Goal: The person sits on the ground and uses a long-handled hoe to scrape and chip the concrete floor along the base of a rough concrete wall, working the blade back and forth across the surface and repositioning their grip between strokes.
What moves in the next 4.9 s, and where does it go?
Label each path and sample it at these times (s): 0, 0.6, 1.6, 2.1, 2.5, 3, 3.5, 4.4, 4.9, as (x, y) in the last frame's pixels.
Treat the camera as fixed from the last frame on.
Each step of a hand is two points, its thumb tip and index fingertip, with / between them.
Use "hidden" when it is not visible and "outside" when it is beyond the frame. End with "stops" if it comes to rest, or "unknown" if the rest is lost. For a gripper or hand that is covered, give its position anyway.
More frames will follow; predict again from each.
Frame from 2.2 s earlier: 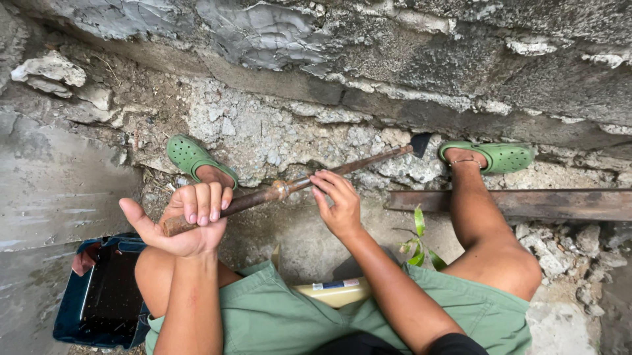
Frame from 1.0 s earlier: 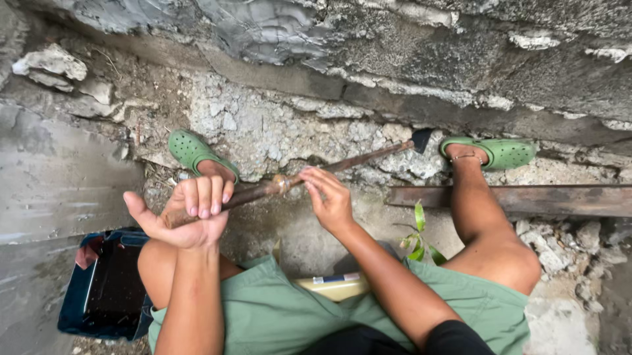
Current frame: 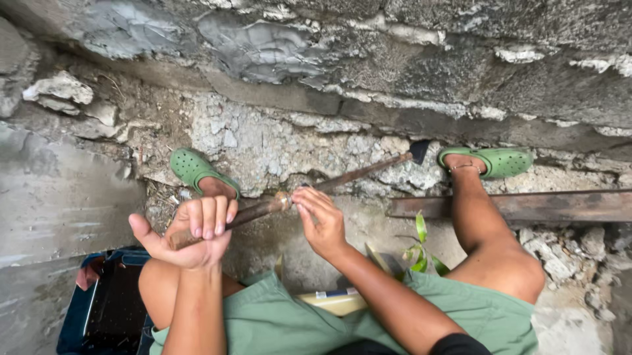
right hand: (303, 202)/(299, 195) (306, 203)/(301, 197) (310, 205)/(305, 195) (304, 205)/(298, 195) (311, 200)/(306, 189) (320, 193)/(316, 183) (319, 195)/(313, 185) (288, 204)/(287, 187) (304, 206)/(305, 182)

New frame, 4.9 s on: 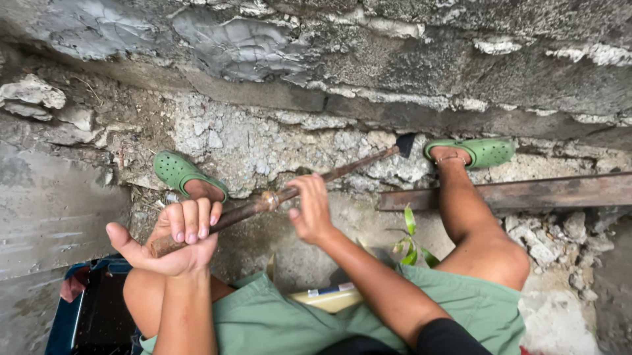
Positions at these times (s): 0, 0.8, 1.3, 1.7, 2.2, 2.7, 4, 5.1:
left hand: (103, 234)/(177, 248) (110, 232)/(181, 248) (113, 230)/(186, 250) (110, 228)/(184, 245) (105, 235)/(179, 242) (122, 234)/(184, 246) (112, 223)/(184, 241) (112, 222)/(176, 237)
right hand: (292, 205)/(292, 181) (303, 203)/(286, 187) (296, 207)/(283, 180) (286, 212)/(277, 190) (261, 189)/(276, 192) (278, 213)/(280, 208) (281, 207)/(283, 192) (258, 189)/(273, 190)

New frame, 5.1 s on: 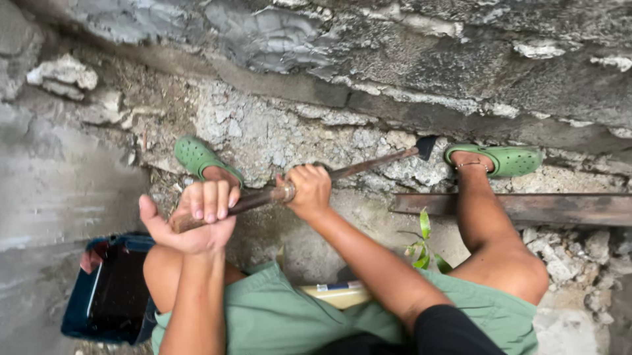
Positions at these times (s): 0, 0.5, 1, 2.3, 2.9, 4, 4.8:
left hand: (135, 201)/(194, 221) (129, 199)/(198, 223) (134, 198)/(200, 222) (139, 204)/(201, 225) (134, 209)/(189, 215) (162, 222)/(209, 226) (181, 214)/(209, 223)
right hand: (275, 180)/(290, 183) (305, 205)/(291, 176) (307, 197)/(303, 179) (282, 188)/(294, 190) (278, 173)/(289, 182) (295, 198)/(299, 194) (299, 200)/(300, 196)

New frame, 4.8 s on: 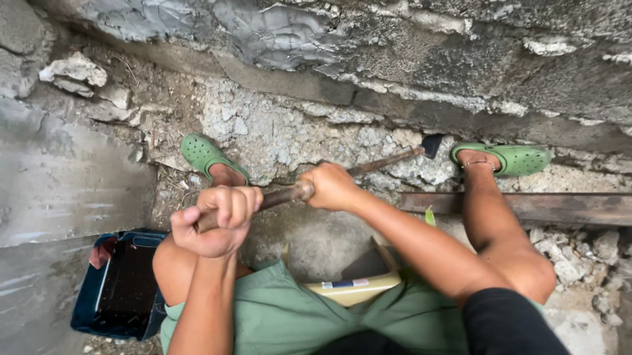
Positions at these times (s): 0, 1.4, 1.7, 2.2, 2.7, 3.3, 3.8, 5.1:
left hand: (189, 210)/(216, 220) (164, 201)/(199, 217) (192, 225)/(217, 230) (168, 201)/(204, 217) (173, 205)/(209, 222) (186, 205)/(214, 222) (204, 233)/(219, 239) (164, 207)/(208, 219)
right hand: (305, 198)/(305, 194) (289, 175)/(300, 180) (319, 205)/(311, 200) (297, 177)/(305, 181) (305, 177)/(310, 179) (316, 187)/(315, 182) (328, 201)/(323, 195) (326, 186)/(329, 182)

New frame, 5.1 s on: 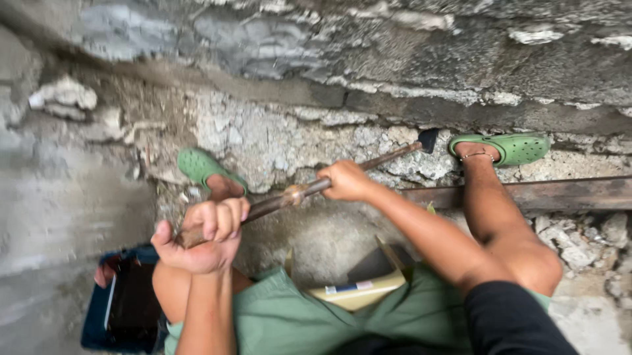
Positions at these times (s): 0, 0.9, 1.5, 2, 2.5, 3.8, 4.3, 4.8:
long rusty metal rod (hoe handle): (301, 193) (318, 200) (314, 200) (300, 192) (300, 189) (305, 196) (299, 193) (305, 190)
left hand: (158, 226)/(204, 234) (197, 261)/(227, 251) (195, 259)/(222, 253) (161, 220)/(204, 234) (164, 220)/(205, 233) (187, 250)/(211, 241) (158, 220)/(197, 233) (174, 221)/(212, 235)
right hand: (324, 190)/(326, 186) (335, 204)/(330, 198) (314, 208)/(314, 200) (286, 180)/(297, 188) (293, 195)/(291, 188) (307, 205)/(307, 199) (288, 190)/(296, 186) (295, 190)/(299, 187)

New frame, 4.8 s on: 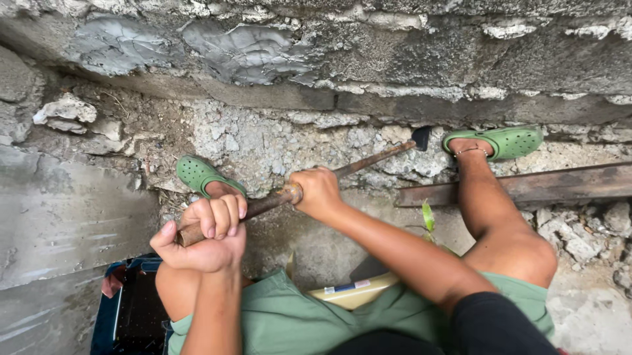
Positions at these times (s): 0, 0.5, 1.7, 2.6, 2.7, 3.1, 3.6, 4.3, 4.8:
left hand: (169, 225)/(206, 238) (179, 235)/(209, 241) (169, 244)/(200, 243) (171, 248)/(200, 250) (170, 247)/(201, 248) (163, 239)/(199, 245) (158, 237)/(194, 244) (163, 242)/(199, 247) (161, 241)/(197, 247)
right hand: (289, 192)/(293, 189) (296, 204)/(302, 199) (288, 200)/(300, 197) (301, 190)/(306, 191) (290, 193)/(301, 195) (315, 190)/(319, 177) (314, 187)/(322, 173) (289, 202)/(298, 189) (303, 196)/(306, 182)

